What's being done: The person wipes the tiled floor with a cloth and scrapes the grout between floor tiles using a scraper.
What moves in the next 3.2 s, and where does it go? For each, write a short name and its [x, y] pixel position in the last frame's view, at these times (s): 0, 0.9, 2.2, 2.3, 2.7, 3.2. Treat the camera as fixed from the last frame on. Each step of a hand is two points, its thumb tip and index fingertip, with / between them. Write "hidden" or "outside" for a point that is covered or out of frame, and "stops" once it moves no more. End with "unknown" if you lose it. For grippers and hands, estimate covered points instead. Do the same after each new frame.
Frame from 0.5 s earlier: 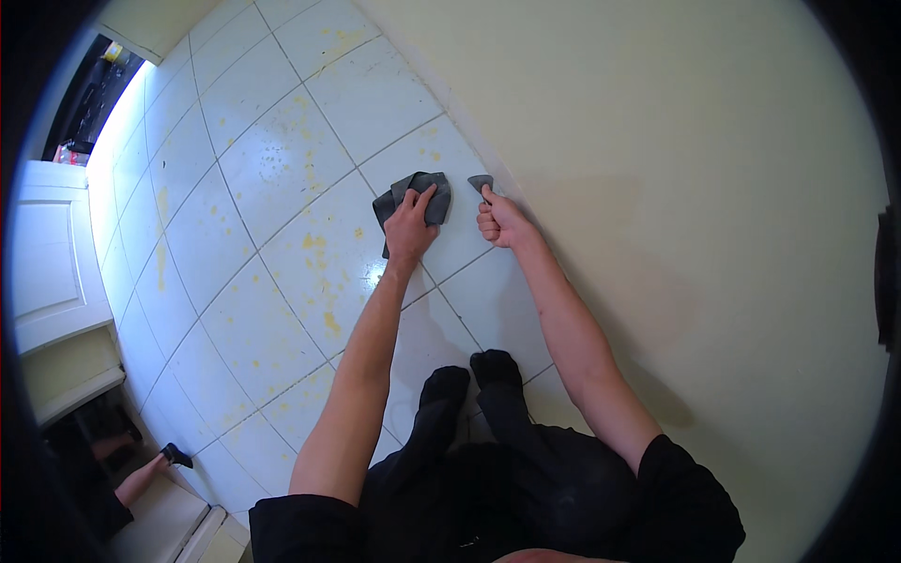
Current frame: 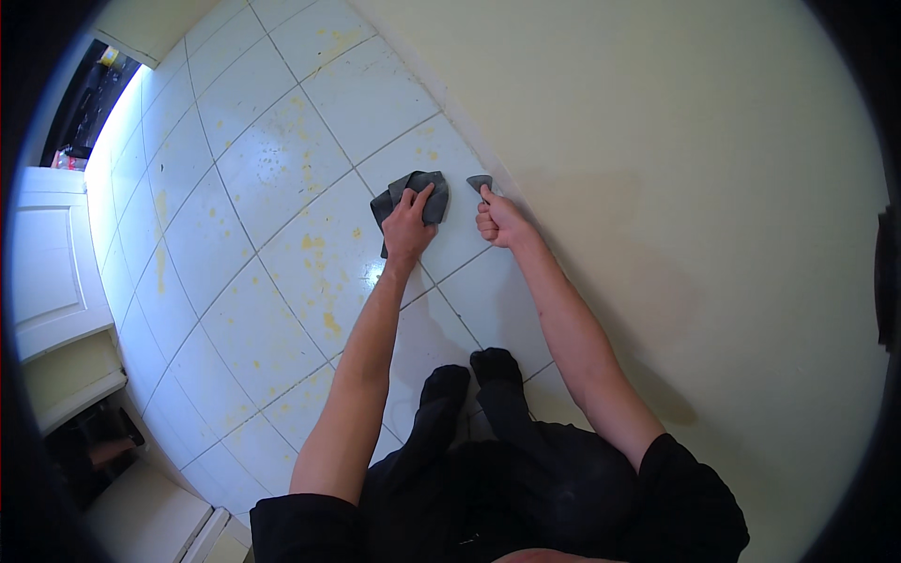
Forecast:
dark gray cloth: [411, 201] [418, 199] [472, 226] [480, 212] [387, 72] [456, 173]
metal scraper: [483, 191] [483, 177] [511, 286] [516, 296] [518, 300] [503, 297]
left hand: [431, 222]/[434, 186] [434, 222]/[439, 185] [475, 242]/[498, 220] [487, 227]/[508, 209] [379, 96]/[387, 69] [460, 184]/[485, 173]
right hand: [484, 181]/[490, 205] [482, 167]/[487, 193] [515, 284]/[530, 311] [522, 293]/[535, 320] [522, 301]/[535, 326] [512, 297]/[527, 320]

